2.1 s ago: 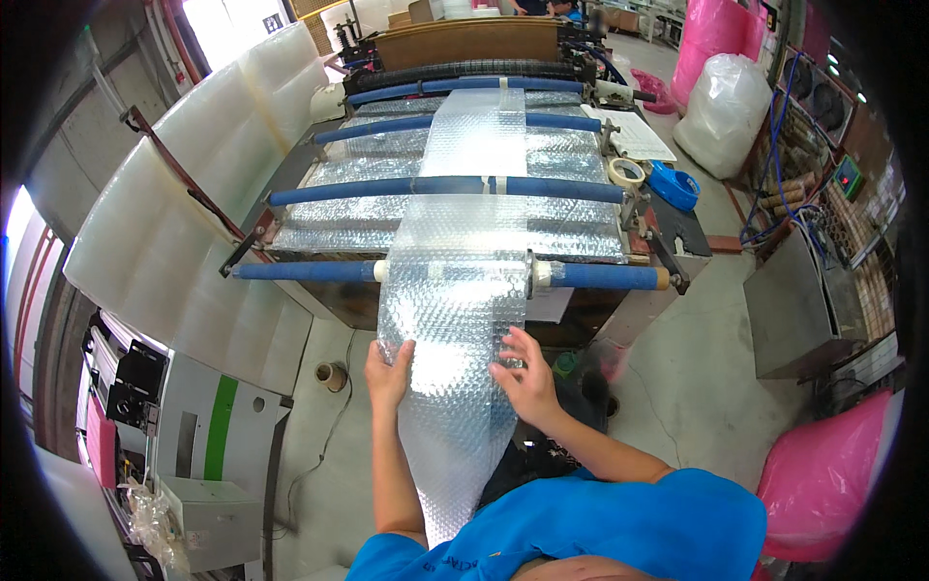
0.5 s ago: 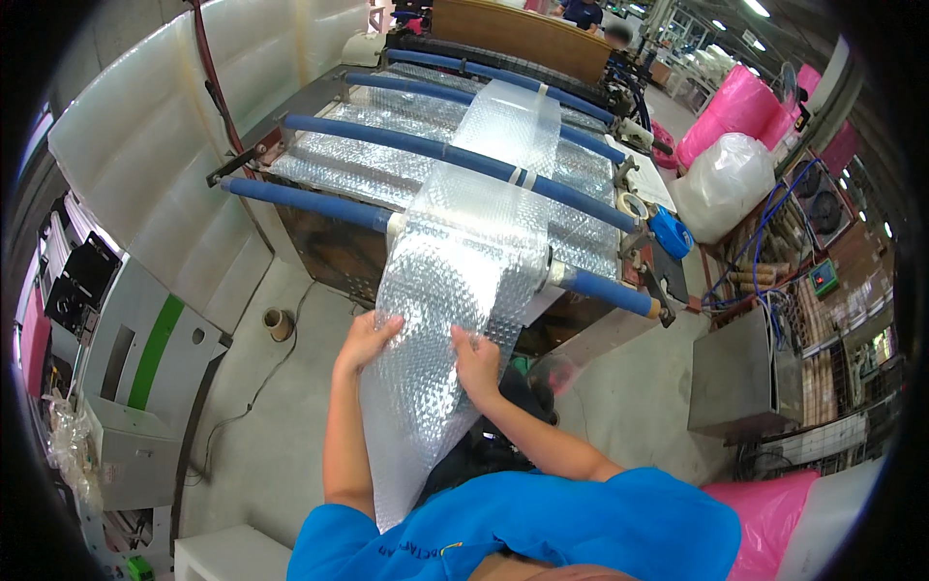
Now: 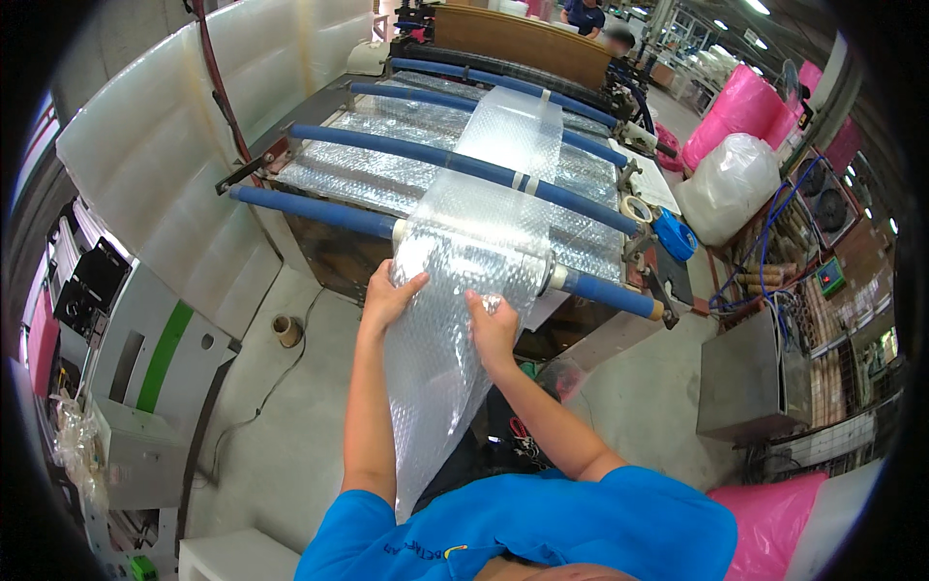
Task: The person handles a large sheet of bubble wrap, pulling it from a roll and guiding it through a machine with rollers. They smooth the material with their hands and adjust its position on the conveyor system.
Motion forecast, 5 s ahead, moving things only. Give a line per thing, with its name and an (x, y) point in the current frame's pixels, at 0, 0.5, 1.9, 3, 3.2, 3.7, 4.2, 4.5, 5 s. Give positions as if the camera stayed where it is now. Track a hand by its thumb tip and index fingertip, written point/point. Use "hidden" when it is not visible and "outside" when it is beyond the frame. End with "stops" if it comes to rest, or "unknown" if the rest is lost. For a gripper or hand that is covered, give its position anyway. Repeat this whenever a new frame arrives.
left hand: (423, 277)/(405, 267) (408, 239)/(393, 236) (410, 308)/(407, 303) (426, 266)/(410, 258) (416, 312)/(396, 301) (378, 329)/(376, 329) (379, 332)/(373, 339) (385, 331)/(375, 338) (389, 329)/(383, 340)
right hand: (472, 292)/(476, 305) (468, 292)/(466, 298) (444, 352)/(446, 358) (471, 270)/(469, 283) (450, 318)/(456, 322) (506, 340)/(520, 330) (484, 366)/(475, 385) (482, 367)/(474, 381) (485, 363)/(477, 375)

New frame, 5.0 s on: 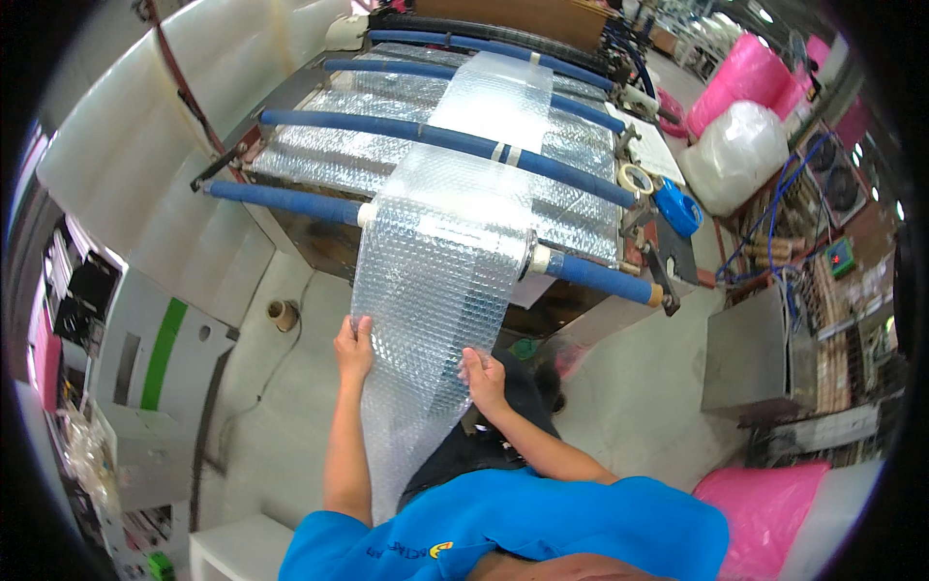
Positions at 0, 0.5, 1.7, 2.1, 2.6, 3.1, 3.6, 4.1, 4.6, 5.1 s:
left hand: (367, 317)/(362, 328) (373, 320)/(366, 328) (358, 296)/(347, 302) (374, 295)/(361, 305) (374, 294)/(364, 304) (375, 293)/(364, 305) (375, 287)/(366, 295) (398, 271)/(365, 273) (361, 308)/(351, 312) (368, 306)/(361, 310)
right hand: (468, 351)/(461, 362) (470, 352)/(465, 367) (467, 350)/(463, 369) (469, 335)/(466, 350) (469, 337)/(463, 348) (470, 338)/(466, 356) (471, 331)/(467, 344) (481, 298)/(476, 309) (464, 361)/(460, 382) (465, 355)/(461, 371)

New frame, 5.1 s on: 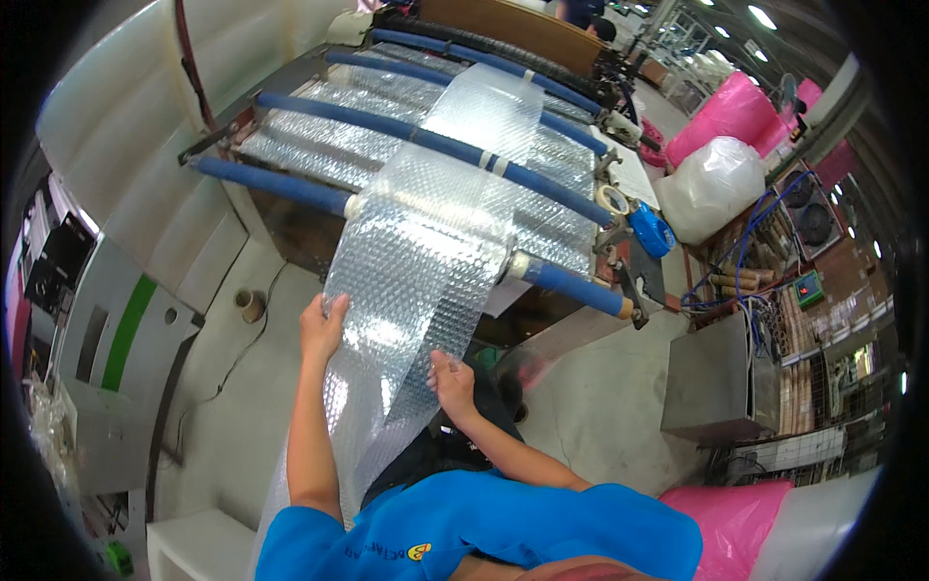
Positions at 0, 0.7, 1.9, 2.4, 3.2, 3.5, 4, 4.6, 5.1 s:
left hand: (345, 298)/(336, 302) (348, 297)/(341, 303) (376, 242)/(350, 243) (337, 283)/(329, 289) (356, 293)/(346, 294) (359, 292)/(349, 294) (358, 292)/(347, 295) (369, 258)/(354, 259) (366, 272)/(338, 270)
right hand: (437, 354)/(431, 371) (435, 349)/(430, 364) (458, 290)/(452, 301) (446, 350)/(434, 373) (439, 344)/(431, 356) (439, 343)/(432, 349) (439, 341)/(432, 354) (454, 307)/(448, 323) (448, 319)/(443, 332)

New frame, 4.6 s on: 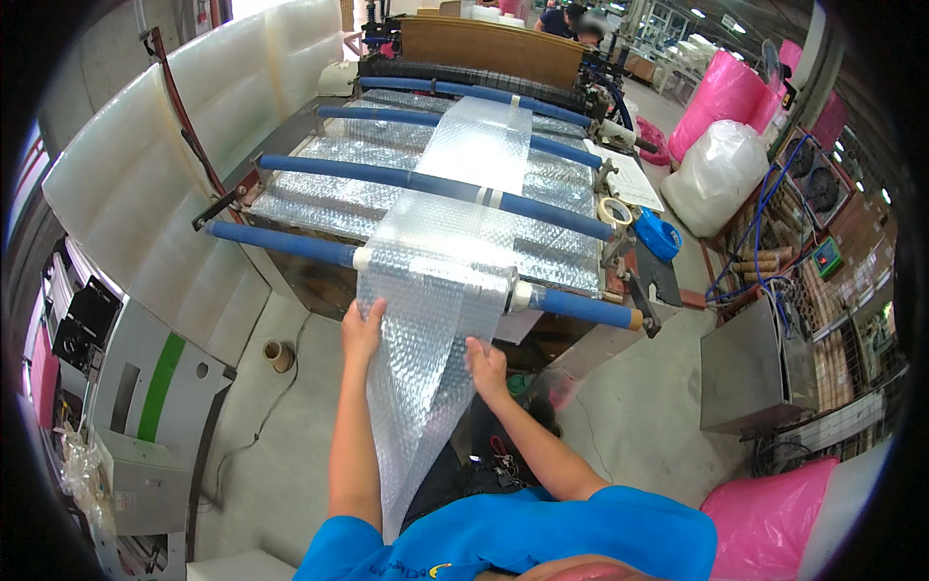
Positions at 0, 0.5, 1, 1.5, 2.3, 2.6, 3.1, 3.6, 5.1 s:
long clear bubble wrap sheet: (433, 299) (433, 314) (434, 317) (434, 287) (431, 271) (431, 271) (429, 275) (426, 289) (427, 290)
left hand: (383, 303)/(370, 305) (381, 317)/(355, 317) (373, 316)/(358, 323) (376, 316)/(362, 324) (368, 316)/(361, 316) (370, 315)/(362, 315) (377, 280)/(357, 285) (375, 338)/(347, 335) (366, 338)/(357, 344)
right hand: (470, 341)/(467, 356) (465, 353)/(462, 365) (469, 367)/(464, 378) (464, 361)/(459, 374) (456, 361)/(451, 372) (457, 362)/(451, 371) (465, 326)/(459, 336) (451, 369)/(450, 381) (458, 374)/(454, 389)

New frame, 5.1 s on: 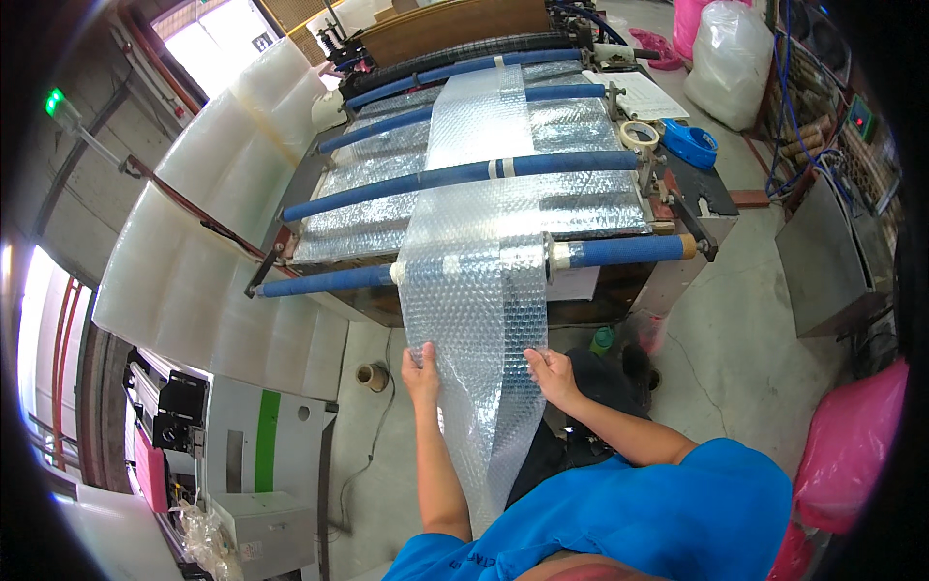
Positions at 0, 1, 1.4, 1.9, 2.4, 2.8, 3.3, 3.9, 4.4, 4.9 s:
left hand: (430, 344)/(426, 351) (427, 305)/(418, 317) (438, 342)/(423, 353) (414, 346)/(416, 358) (427, 352)/(425, 359) (432, 349)/(430, 353) (432, 347)/(427, 348) (433, 310)/(427, 318) (440, 341)/(428, 353) (432, 335)/(431, 343)
right hand: (528, 353)/(530, 367) (523, 310)/(524, 321) (517, 354)/(521, 367) (519, 355)/(520, 368) (521, 356)/(522, 371) (523, 352)/(526, 367) (521, 354)/(525, 366) (522, 314)/(527, 328) (519, 357)/(526, 370) (526, 346)/(531, 354)

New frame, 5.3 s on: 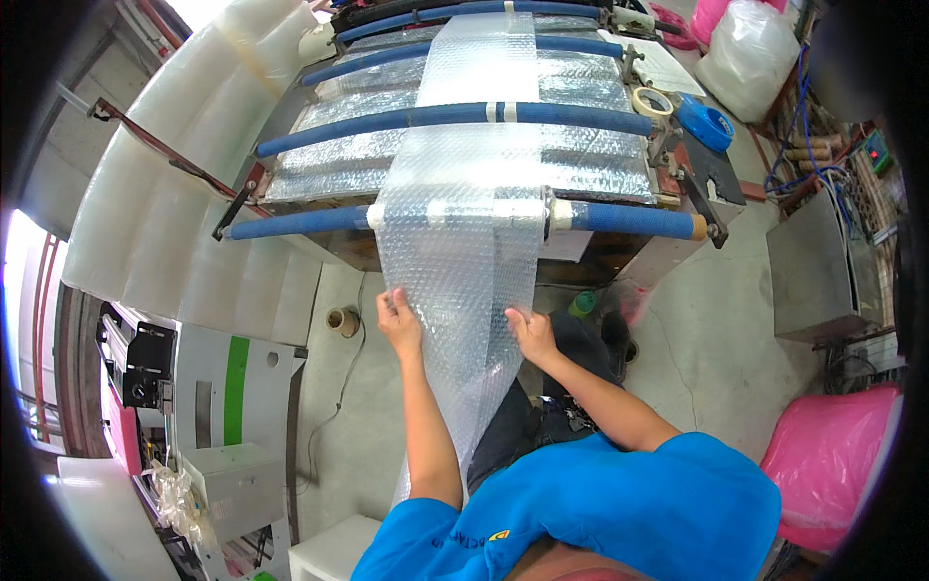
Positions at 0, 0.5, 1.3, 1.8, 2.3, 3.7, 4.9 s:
long clear bubble wrap sheet: (459, 241) (462, 226) (462, 221) (461, 223) (459, 252) (469, 255) (455, 233)
left hand: (397, 288)/(399, 295) (407, 276)/(408, 286) (408, 284)/(410, 293) (410, 246)/(401, 266) (400, 281)/(393, 283) (408, 272)/(412, 279) (403, 260)/(402, 272)
right hand: (509, 312)/(510, 323) (515, 304)/(519, 312) (516, 314)/(518, 324) (515, 256)/(513, 272) (503, 329)/(495, 345) (546, 320)/(562, 286) (558, 359)/(554, 334)

